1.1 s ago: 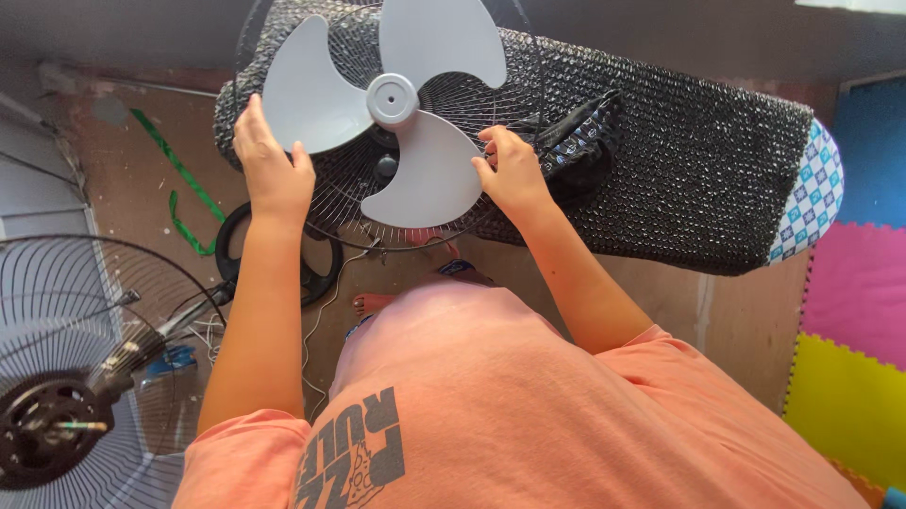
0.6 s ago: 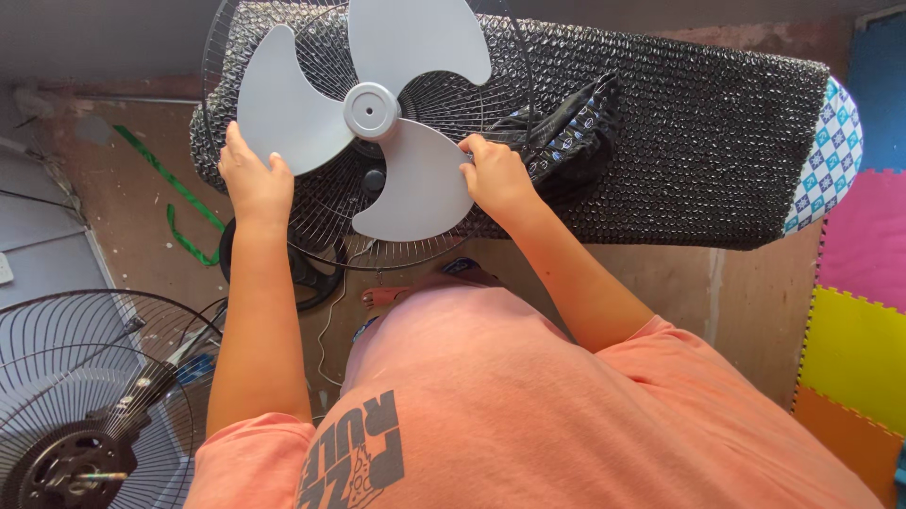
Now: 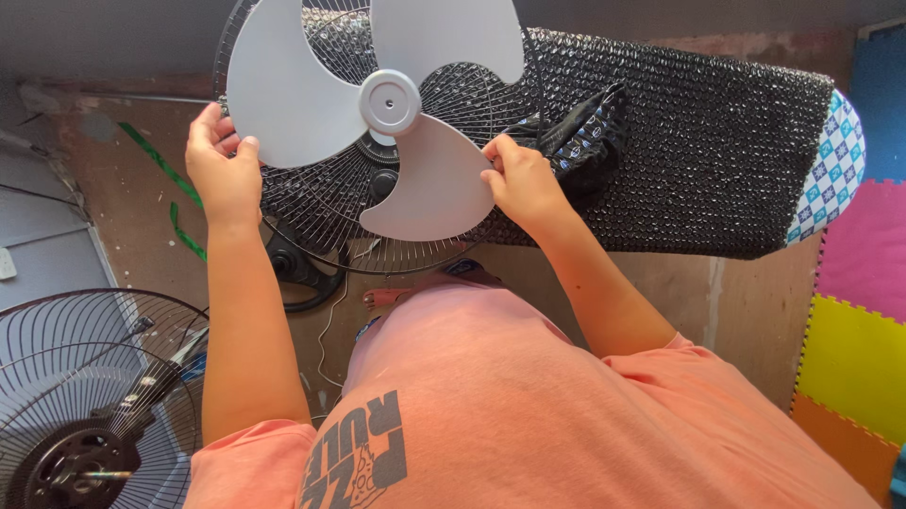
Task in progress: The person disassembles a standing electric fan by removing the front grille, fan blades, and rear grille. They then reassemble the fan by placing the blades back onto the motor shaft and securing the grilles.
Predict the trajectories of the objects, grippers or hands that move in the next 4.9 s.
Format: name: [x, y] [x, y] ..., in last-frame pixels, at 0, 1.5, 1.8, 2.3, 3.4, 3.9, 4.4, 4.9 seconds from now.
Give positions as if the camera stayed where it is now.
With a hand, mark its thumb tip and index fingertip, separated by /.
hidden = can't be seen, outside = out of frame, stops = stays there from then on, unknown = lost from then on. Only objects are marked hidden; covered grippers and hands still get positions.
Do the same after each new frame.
white three-blade fan propeller: [389, 103] outside outside outside outside outside outside outside
left hand: [251, 141]/[215, 104] outside outside outside outside outside outside outside
right hand: [485, 174]/[489, 159] [146, 305]/[128, 289] [126, 344]/[106, 336] [130, 338]/[113, 332] [129, 319]/[121, 310] [61, 425]/outside [69, 443]/outside [67, 423]/outside

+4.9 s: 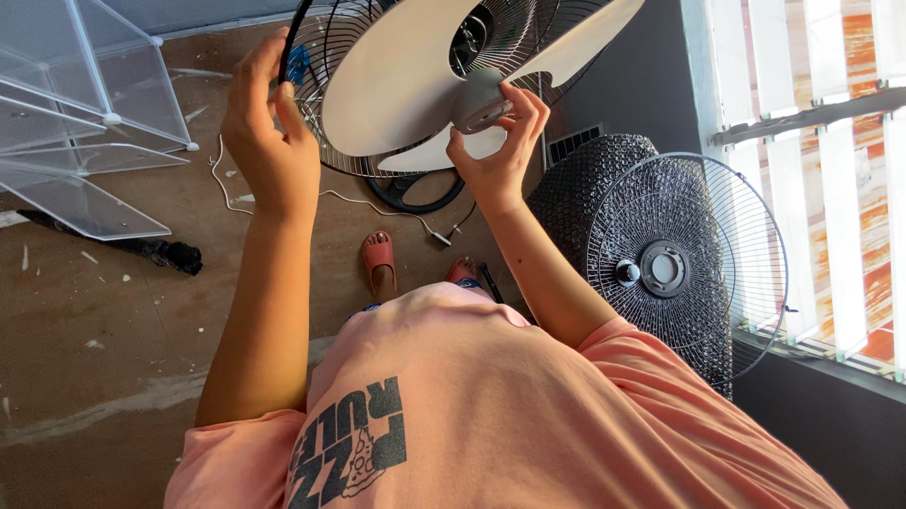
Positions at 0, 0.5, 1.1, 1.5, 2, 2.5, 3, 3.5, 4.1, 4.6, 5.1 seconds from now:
white three-blade fan propeller: [480, 102] [491, 115] [485, 111] [483, 104] [482, 97] [475, 88] [467, 77] [476, 132] stops
small black blade cap: [627, 271] [627, 271] [627, 271] [627, 271] [627, 271] [627, 271] [627, 271] [627, 271] [627, 271] [618, 305] [616, 307]
left hand: [283, 87]/[281, 36] [286, 79]/[288, 35] [281, 76]/[282, 34] [284, 77]/[283, 32] [287, 78]/[285, 27] [288, 81]/[289, 24] [291, 80]/[296, 22] [419, 102]/[420, 54] [627, 298]/[655, 262] [625, 324]/[634, 303] [626, 322]/[631, 305]
right hand: [458, 132]/[505, 86] [468, 142]/[518, 95] [461, 140]/[511, 94] [458, 134]/[507, 91] [456, 124]/[506, 79] [453, 116]/[490, 64] [444, 105]/[484, 55] [508, 151]/[567, 108] [658, 301]/[671, 292] [623, 325]/[641, 313] [623, 326]/[639, 317]

